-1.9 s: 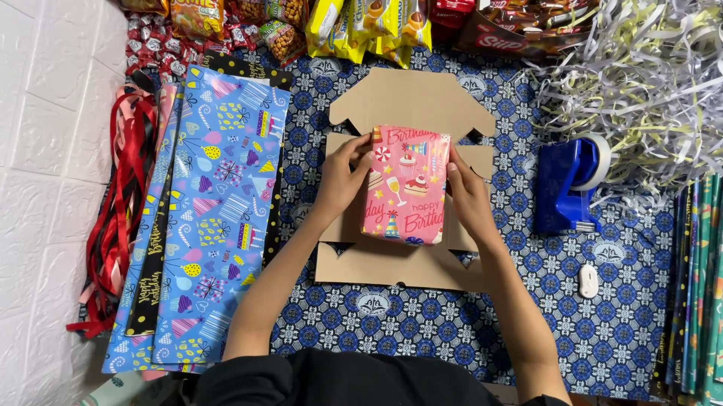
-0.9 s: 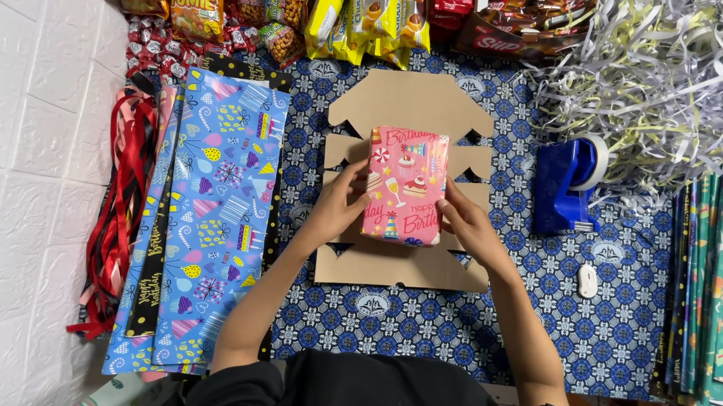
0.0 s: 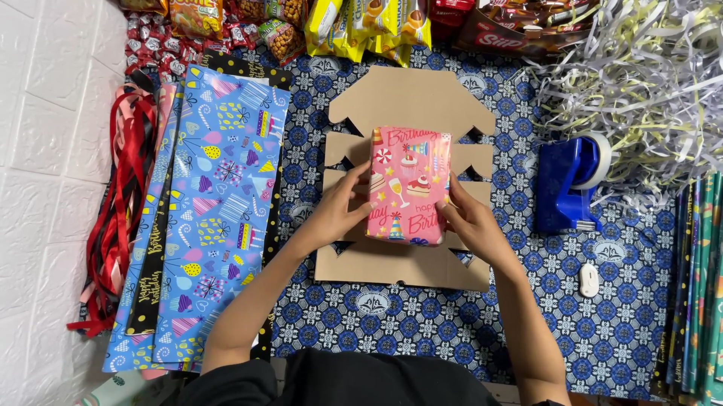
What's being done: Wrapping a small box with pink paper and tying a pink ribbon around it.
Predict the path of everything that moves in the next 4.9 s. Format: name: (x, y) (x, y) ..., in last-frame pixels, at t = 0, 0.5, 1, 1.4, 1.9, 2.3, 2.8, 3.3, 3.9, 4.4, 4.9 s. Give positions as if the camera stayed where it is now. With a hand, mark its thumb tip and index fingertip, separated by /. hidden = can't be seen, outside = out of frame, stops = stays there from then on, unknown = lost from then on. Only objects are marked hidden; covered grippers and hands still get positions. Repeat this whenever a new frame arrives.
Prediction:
left hand: (377, 203)/(374, 161) (378, 201)/(374, 158) (377, 200)/(372, 157) (379, 199)/(371, 158) (353, 182)/(351, 154) (303, 139)/(309, 122) (117, 101)/(128, 98) (102, 107)/(110, 105) (91, 84)/(87, 98) unknown
right hand: (432, 200)/(442, 168) (431, 197)/(442, 165) (438, 197)/(448, 168) (433, 196)/(444, 164) (475, 187)/(467, 162) (465, 183)/(455, 173) (467, 197)/(457, 190) (454, 193)/(444, 188) (462, 189)/(451, 184) (464, 190)/(453, 182) (482, 183)/(470, 176)

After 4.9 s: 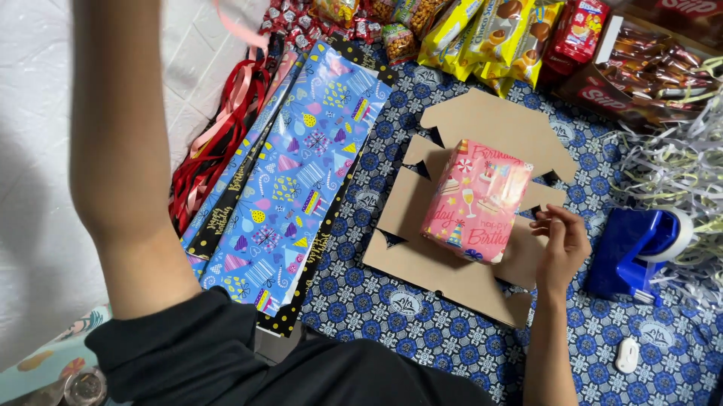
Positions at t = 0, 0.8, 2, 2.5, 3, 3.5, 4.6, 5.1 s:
box wrapped in pink birthday paper: (477, 201) (477, 201) (477, 201) (477, 201) (482, 200) (507, 173) (481, 233) (496, 235)
pink satin ribbon: hidden (525, 239) (511, 249) (478, 222) (481, 221) (481, 221) (539, 238) (422, 216)
right hand: (557, 218)/(547, 208) (528, 258)/(524, 254) (610, 293)/(601, 277) (546, 246)/(543, 242) (519, 193)/(514, 189) (530, 185)/(546, 160) (503, 236)/(510, 218) (535, 256)/(540, 251)

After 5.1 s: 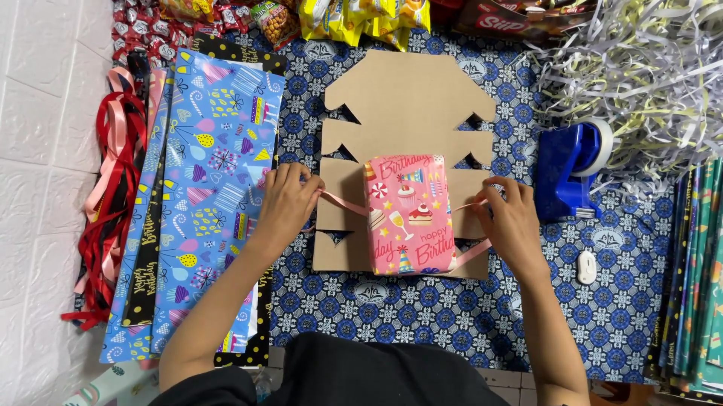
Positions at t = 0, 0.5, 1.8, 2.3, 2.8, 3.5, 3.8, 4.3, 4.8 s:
pink satin ribbon: (352, 208) (465, 221) (474, 215) (478, 215) (441, 180) (417, 172) (418, 184) (420, 173) (405, 191)
left hand: (316, 193)/(316, 190) (325, 198)/(331, 194) (260, 186)/(256, 150) (316, 166)/(304, 106) (411, 176)/(421, 144) (401, 165)/(415, 158) (423, 191)/(426, 173) (409, 171)/(427, 161) (398, 159)/(412, 161)
right hand: (476, 206)/(479, 201) (503, 220)/(489, 212) (617, 182)/(598, 164) (653, 177)/(609, 177) (480, 176)/(443, 186) (425, 180)/(426, 163) (423, 180)/(438, 174) (427, 178)/(431, 163) (427, 205)/(422, 185)

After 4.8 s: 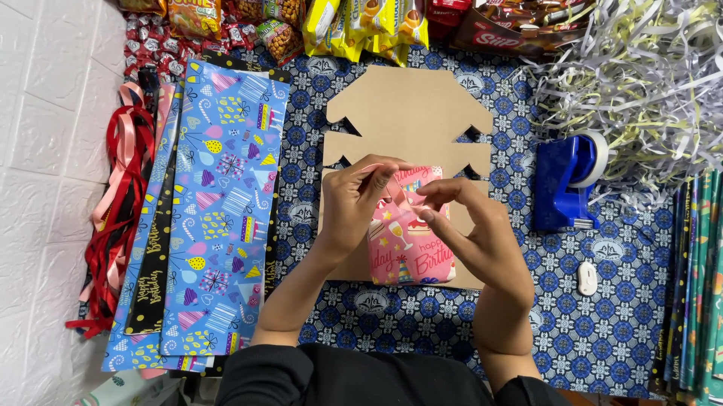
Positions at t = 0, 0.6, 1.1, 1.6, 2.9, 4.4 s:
pink satin ribbon: (401, 197) (416, 202) (415, 204) (426, 192) (416, 197) (406, 214)
left hand: (395, 167)/(409, 168) (419, 186)/(426, 193) (418, 193)/(427, 199) (419, 200)/(428, 208) (399, 176)/(411, 188) (272, 200)/(286, 209)
right hand: (423, 212)/(418, 192) (396, 209)/(410, 208) (411, 205)/(408, 202) (428, 187)/(421, 178) (431, 207)/(428, 197) (552, 204)/(538, 206)

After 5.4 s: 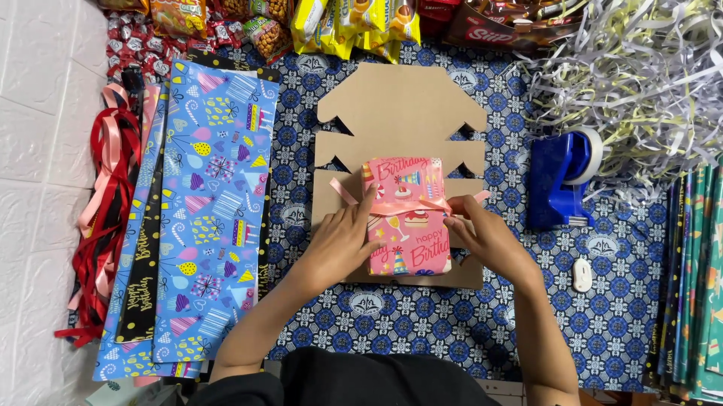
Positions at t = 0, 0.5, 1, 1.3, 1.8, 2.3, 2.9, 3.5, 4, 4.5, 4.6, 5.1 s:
box wrapped in pink birthday paper: (408, 215) (395, 175) (394, 174) (394, 174) (394, 174) (394, 174) (394, 174) (394, 174) (394, 174) (402, 172) (403, 184) (397, 209)
pink satin ribbon: (408, 206) (396, 171) (394, 174) (393, 165) (392, 179) (397, 186) (456, 212) (451, 219) (495, 204) stops
left hand: (383, 243)/(374, 187) (370, 196)/(366, 152) (357, 175)/(354, 177) (341, 155)/(352, 166) (359, 200)/(352, 168) (374, 196)/(361, 188) (240, 141)/(261, 165) (122, 136)/(145, 128) (279, 155)/(280, 140) (359, 183)/(357, 161) (360, 195)/(357, 172) (333, 210)/(334, 187)
right hand: (443, 220)/(440, 204) (433, 177)/(433, 168) (448, 168)/(442, 164) (451, 158)/(441, 153) (424, 198)/(428, 179) (443, 190)/(445, 189) (566, 168)/(566, 168) (720, 185)/(719, 153) (527, 168)/(520, 152) (441, 201)/(443, 168) (442, 213)/(445, 180) (477, 217)/(473, 197)

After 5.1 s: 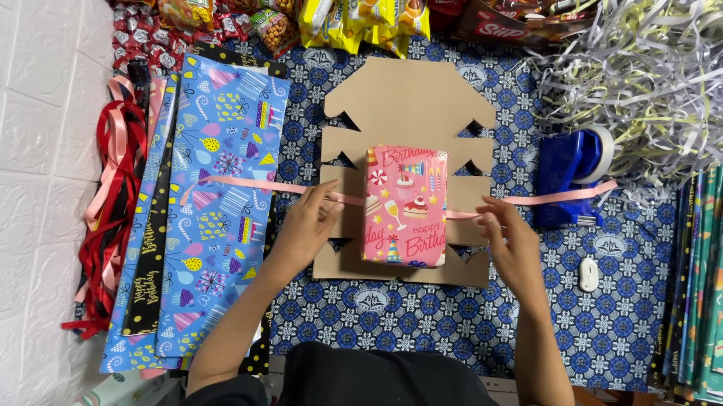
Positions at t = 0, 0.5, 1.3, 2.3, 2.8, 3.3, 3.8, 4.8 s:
pink satin ribbon: (460, 215) (461, 216) (461, 211) (463, 210) (394, 182) (417, 194) (408, 193) (419, 193)
left hand: (340, 207)/(341, 184) (310, 205)/(312, 197) (312, 193)/(301, 184) (323, 171)/(339, 163) (441, 224)/(426, 222) (411, 185)/(423, 190) (409, 180)/(411, 195) (408, 197)/(409, 204)
right hand: (486, 216)/(482, 195) (486, 204)/(494, 210) (546, 206)/(538, 199) (609, 210)/(595, 197) (415, 195)/(401, 186) (442, 192)/(437, 189) (411, 213)/(417, 191) (445, 196)/(433, 172)

